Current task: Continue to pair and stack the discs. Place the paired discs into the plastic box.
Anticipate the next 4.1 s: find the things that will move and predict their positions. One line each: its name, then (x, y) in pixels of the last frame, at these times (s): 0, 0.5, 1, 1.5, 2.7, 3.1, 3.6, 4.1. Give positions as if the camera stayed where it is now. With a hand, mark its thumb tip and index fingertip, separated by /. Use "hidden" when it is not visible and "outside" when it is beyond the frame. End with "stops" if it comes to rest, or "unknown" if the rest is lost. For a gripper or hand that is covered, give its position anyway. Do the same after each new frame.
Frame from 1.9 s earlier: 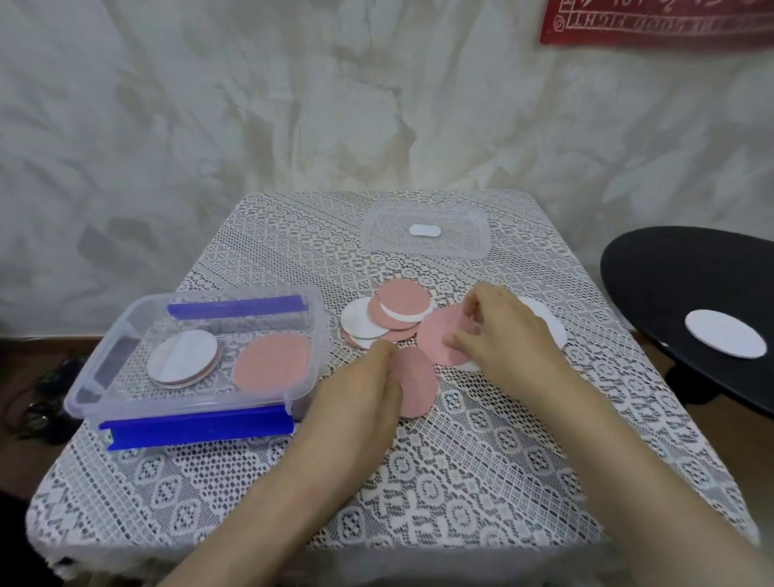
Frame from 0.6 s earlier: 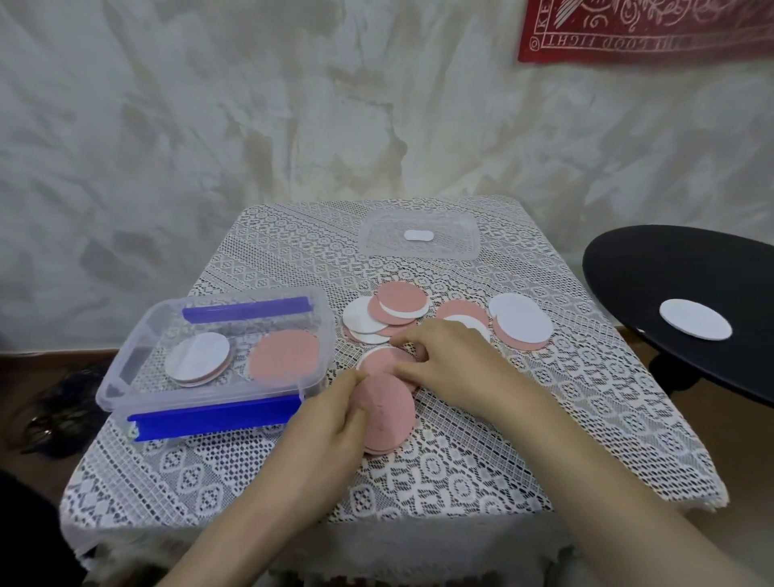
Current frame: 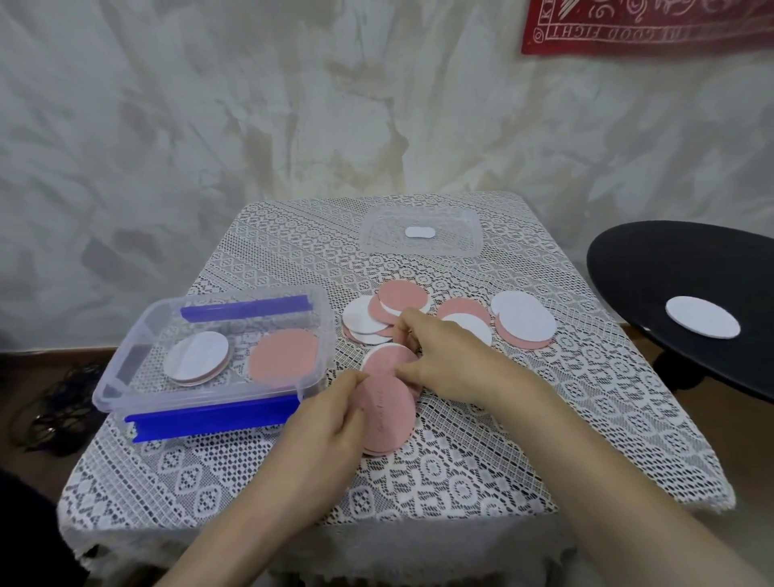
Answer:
stack of pink discs: (383, 415) (382, 415) (386, 413) (419, 390) (422, 394) (417, 391) (276, 371) (174, 345)
pink disc: (383, 411) (382, 412) (385, 409) (418, 387) hidden hidden hidden hidden
pink disc: (392, 366) (404, 375) (430, 336) (475, 333) hidden hidden hidden hidden
white disc: (377, 356) (394, 369) (420, 353) (454, 341) stops
left hand: (363, 400)/(386, 398) (362, 398)/(384, 396) (367, 393)/(383, 401) (400, 374)/(422, 362) (411, 393)/(401, 401) (409, 393)/(402, 407) (277, 372)/(291, 357) (131, 362)/(132, 329)
right hand: (397, 371)/(398, 346) (399, 375)/(400, 363) (427, 334)/(440, 324) (479, 322)/(488, 327) (436, 390)/(450, 402) (432, 386)/(442, 397) (313, 356)/(307, 363) (203, 328)/(199, 324)

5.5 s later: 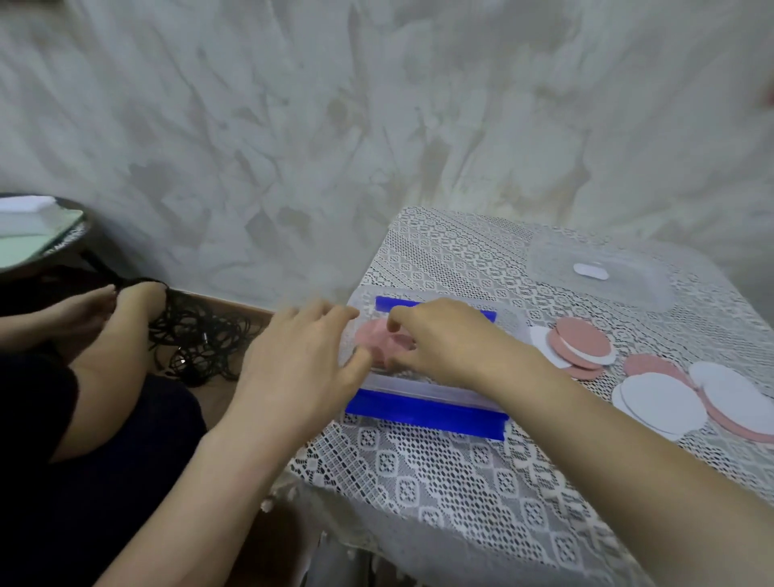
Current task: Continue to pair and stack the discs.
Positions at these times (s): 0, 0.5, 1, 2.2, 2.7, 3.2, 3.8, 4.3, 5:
white disc: (662, 402) (662, 402) (662, 402) (662, 402) (662, 402) (662, 402) (668, 407) (668, 422) (627, 424)
white disc: (740, 402) (740, 402) hidden (705, 420) (722, 406) (638, 435) (616, 431) (637, 437) hidden
left hand: (366, 340)/(356, 309) (487, 316)/(453, 295) (658, 398)/(624, 367) (664, 436)/(627, 398) (652, 431)/(625, 395) (651, 421)/(631, 442) (613, 406)/(609, 427) (629, 403)/(635, 432) (612, 404)/(631, 404)
right hand: (386, 345)/(395, 329) (498, 325)/(505, 302) (705, 385)/(694, 361) (702, 423)/(706, 384) (729, 397)/(741, 402) (667, 401)/(667, 415) (666, 395)/(680, 398) (682, 408)/(680, 427) (632, 424)/(643, 381)

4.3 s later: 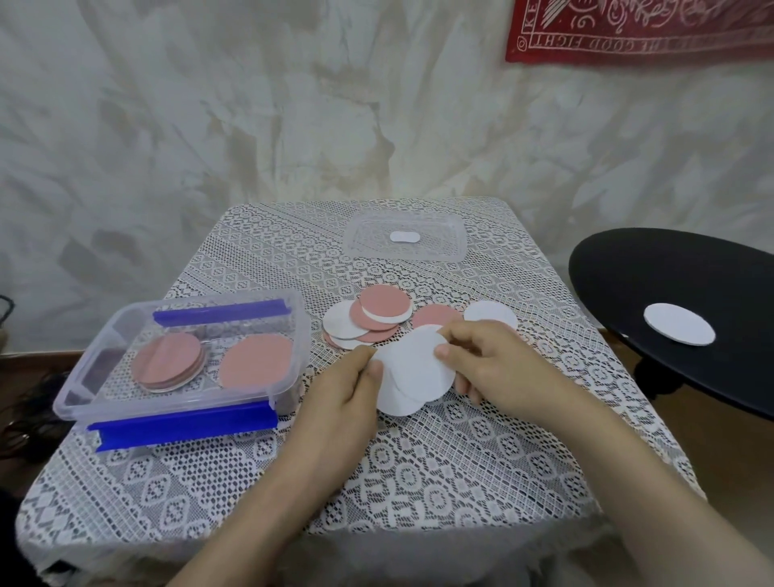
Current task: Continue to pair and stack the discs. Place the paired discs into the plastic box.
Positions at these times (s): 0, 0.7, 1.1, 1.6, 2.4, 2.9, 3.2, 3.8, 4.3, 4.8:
white disc: (423, 363) (377, 375) (374, 374) hidden hidden hidden hidden hidden hidden hidden
white disc: hidden (426, 353) (438, 341) (386, 390) (388, 392) (372, 400) (292, 386) (130, 352) (158, 366) (156, 367)
left hand: (378, 357)/(389, 382) (368, 362)/(384, 357) (365, 359)/(379, 344) (385, 384)/(394, 358) (383, 392)/(380, 388) (369, 398)/(367, 399) (291, 381)/(301, 365) (96, 367)/(89, 344) (72, 369)/(78, 332) (73, 374)/(76, 331)
right hand: (437, 347)/(436, 364) (408, 373)/(426, 329) (442, 327)/(444, 334) (400, 374)/(398, 382) (403, 392)/(415, 406) (392, 394)/(386, 393) (320, 374)/(317, 372) (167, 333)/(169, 336) (171, 340)/(169, 327) (157, 396)/(172, 347)

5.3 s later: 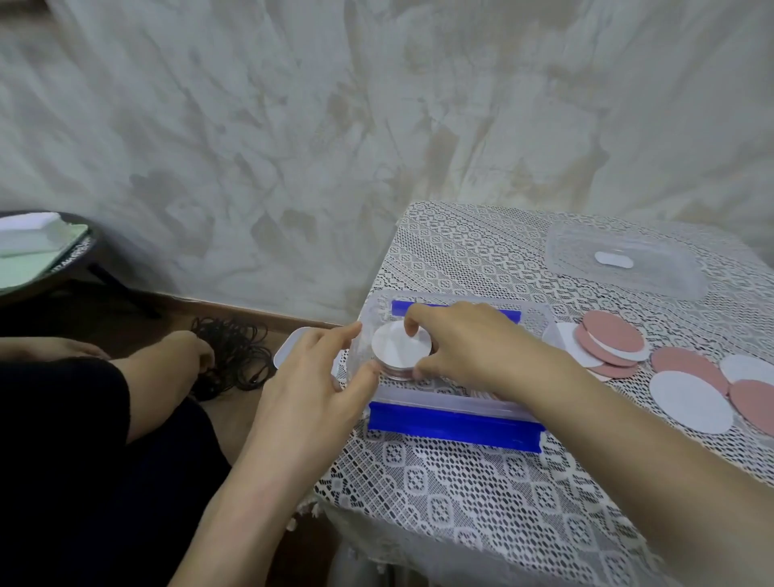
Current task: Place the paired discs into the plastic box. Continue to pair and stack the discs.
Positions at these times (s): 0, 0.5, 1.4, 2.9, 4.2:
pink disc: (613, 330) (613, 330) (613, 330) (677, 394) (709, 466)
white disc: (574, 345) (574, 345) (574, 345) (611, 381) (674, 418)
left hand: (375, 354)/(364, 314) (409, 325)/(388, 299) (693, 381)/(654, 340) (730, 462)/(685, 379) (732, 452)/(722, 457)
right hand: (412, 367)/(409, 327) (446, 325)/(459, 308) (767, 405)/(759, 386) (713, 418)/(660, 366) (713, 444)/(706, 450)

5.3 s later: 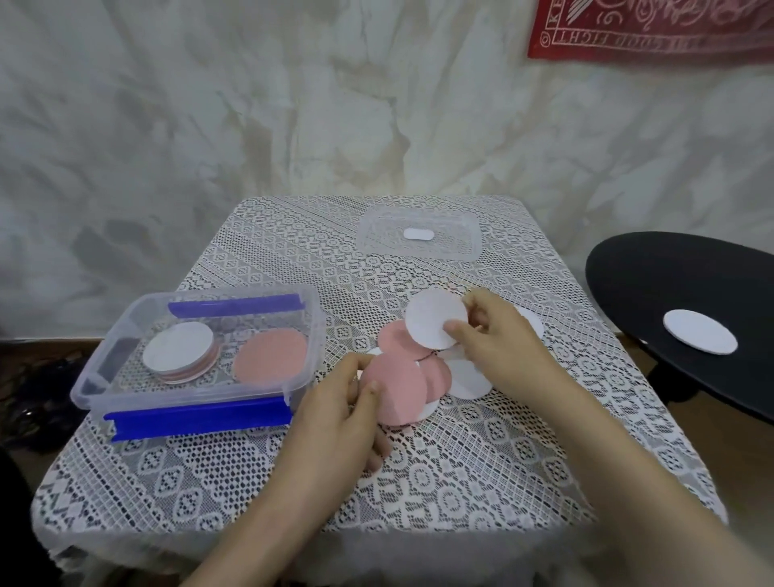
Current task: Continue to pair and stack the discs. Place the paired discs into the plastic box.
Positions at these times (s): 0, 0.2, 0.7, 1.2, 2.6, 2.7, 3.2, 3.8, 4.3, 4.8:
white disc: (437, 318) (433, 352) (383, 388) (382, 387) hidden hidden hidden hidden hidden hidden
pink disc: (402, 339) (402, 339) (403, 339) (410, 332) (401, 439) (403, 430) (368, 414) (244, 393) (156, 340) (156, 353)
left hand: (377, 377)/(396, 369) (372, 375)/(396, 357) (363, 387)/(382, 362) (362, 386)/(383, 360) (395, 433)/(401, 416) (392, 429)/(400, 413) (368, 407)/(368, 408) (251, 386)/(250, 369) (119, 352)/(111, 320) (110, 357)/(107, 314)
right hand: (445, 319)/(457, 325) (447, 349)/(448, 348) (413, 339)/(415, 339) (413, 325)/(426, 321) (411, 442)/(432, 453) (415, 433)/(426, 440) (387, 415)/(386, 409) (292, 373)/(284, 369) (188, 320)/(190, 317) (153, 379)/(185, 343)

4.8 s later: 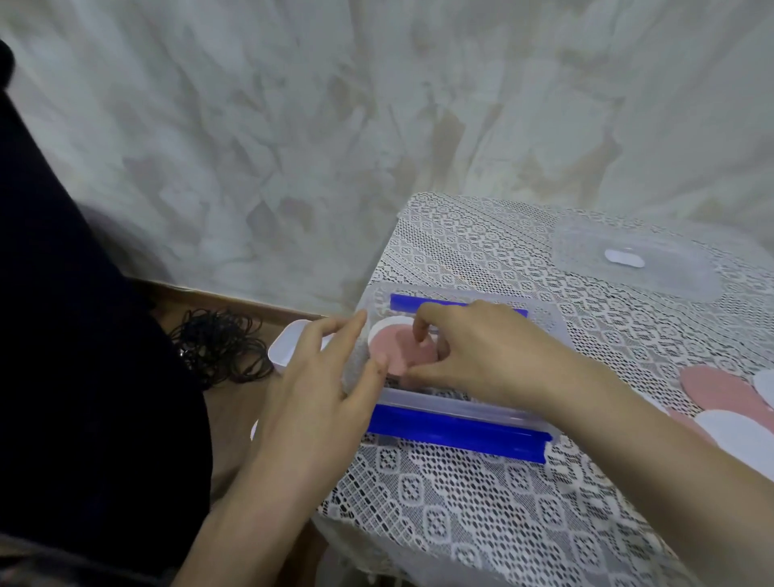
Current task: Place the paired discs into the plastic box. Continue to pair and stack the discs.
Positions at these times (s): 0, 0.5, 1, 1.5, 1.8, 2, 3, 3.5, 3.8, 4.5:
white disc: (738, 442) (738, 442) (738, 442) (738, 442) (738, 442) (744, 447) (728, 496) (678, 485) (676, 477) hidden
white disc: (647, 416) (647, 416) (647, 416) (647, 416) (647, 416) (647, 416) (647, 416) (660, 408) (723, 397) (692, 482)
left hand: (382, 349)/(367, 301) (383, 347)/(370, 298) (450, 320)/(429, 288) (694, 378)/(665, 342) (730, 425)/(690, 413) (713, 445)/(676, 411) (743, 482)/(717, 487) (678, 460)/(688, 478) (665, 451)/(694, 462) (682, 458)/(693, 471)
right hand: (396, 375)/(416, 342) (402, 354)/(411, 328) (488, 340)/(498, 308) outside/(761, 362) outside outside (757, 459)/outside (670, 425)/(687, 405) (748, 394)/(725, 401) (733, 440)/(722, 441)

